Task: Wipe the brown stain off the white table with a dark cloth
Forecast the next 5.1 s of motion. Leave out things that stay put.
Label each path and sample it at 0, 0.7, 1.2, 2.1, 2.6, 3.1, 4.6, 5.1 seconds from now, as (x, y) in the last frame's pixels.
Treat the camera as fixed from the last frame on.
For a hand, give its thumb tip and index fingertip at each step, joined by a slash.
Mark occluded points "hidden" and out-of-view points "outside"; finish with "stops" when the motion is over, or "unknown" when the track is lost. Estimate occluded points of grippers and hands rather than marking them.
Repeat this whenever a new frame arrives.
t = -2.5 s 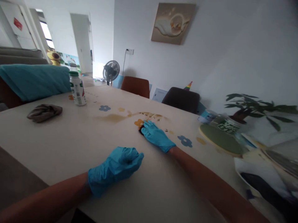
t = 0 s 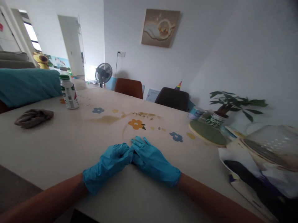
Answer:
small black cloth: (134, 156) (151, 120) (154, 124) (146, 143) (142, 121) hidden hidden (135, 122)
right hand: (132, 156)/(127, 144) (152, 119)/(151, 121) (155, 125)/(153, 126) (145, 142)/(144, 134) (143, 121)/(142, 123) unknown

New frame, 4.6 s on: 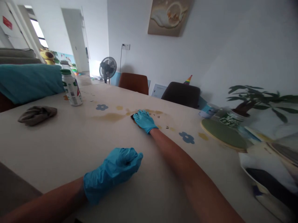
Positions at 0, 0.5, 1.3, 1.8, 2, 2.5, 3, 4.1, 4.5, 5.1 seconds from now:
small black cloth: hidden (140, 120) (144, 149) (156, 122) (158, 119) (158, 123) (150, 151) hidden (148, 124) (143, 147)

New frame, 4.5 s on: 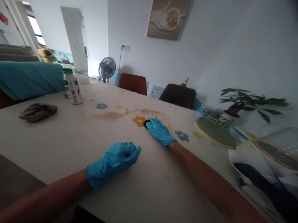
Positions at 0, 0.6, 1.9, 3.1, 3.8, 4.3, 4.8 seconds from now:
small black cloth: (146, 123) (141, 145) hidden (136, 135) (138, 117) (137, 129) (133, 137)
right hand: (146, 125)/(146, 122) (140, 147)/(140, 136) unknown

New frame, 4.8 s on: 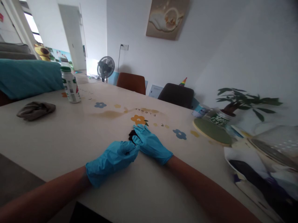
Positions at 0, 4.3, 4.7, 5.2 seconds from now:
small black cloth: (132, 136) (135, 137) (134, 130) (135, 119)
right hand: (131, 136)/(131, 127) (135, 136)/(134, 129) (134, 129)/(134, 123) (136, 118)/(136, 117)

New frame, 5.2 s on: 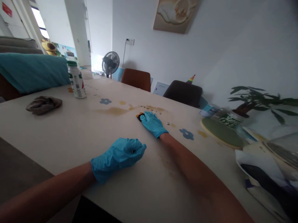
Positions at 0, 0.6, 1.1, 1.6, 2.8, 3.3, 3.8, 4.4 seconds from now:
small black cloth: (140, 117) (142, 126) (147, 134) (152, 122) (159, 151) (163, 134) (167, 121) (165, 134)
right hand: (141, 116)/(141, 114) (143, 126)/(143, 121) (147, 135)/(146, 128) (153, 121)/(154, 118) (158, 152)/(158, 139) (165, 134)/(163, 129) (169, 120)/(168, 121) (166, 135)/(164, 130)

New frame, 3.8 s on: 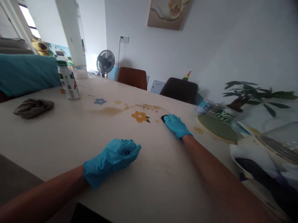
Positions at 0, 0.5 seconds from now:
small black cloth: (163, 118) (161, 132)
right hand: (165, 117)/(164, 118) (162, 133)/(161, 128)

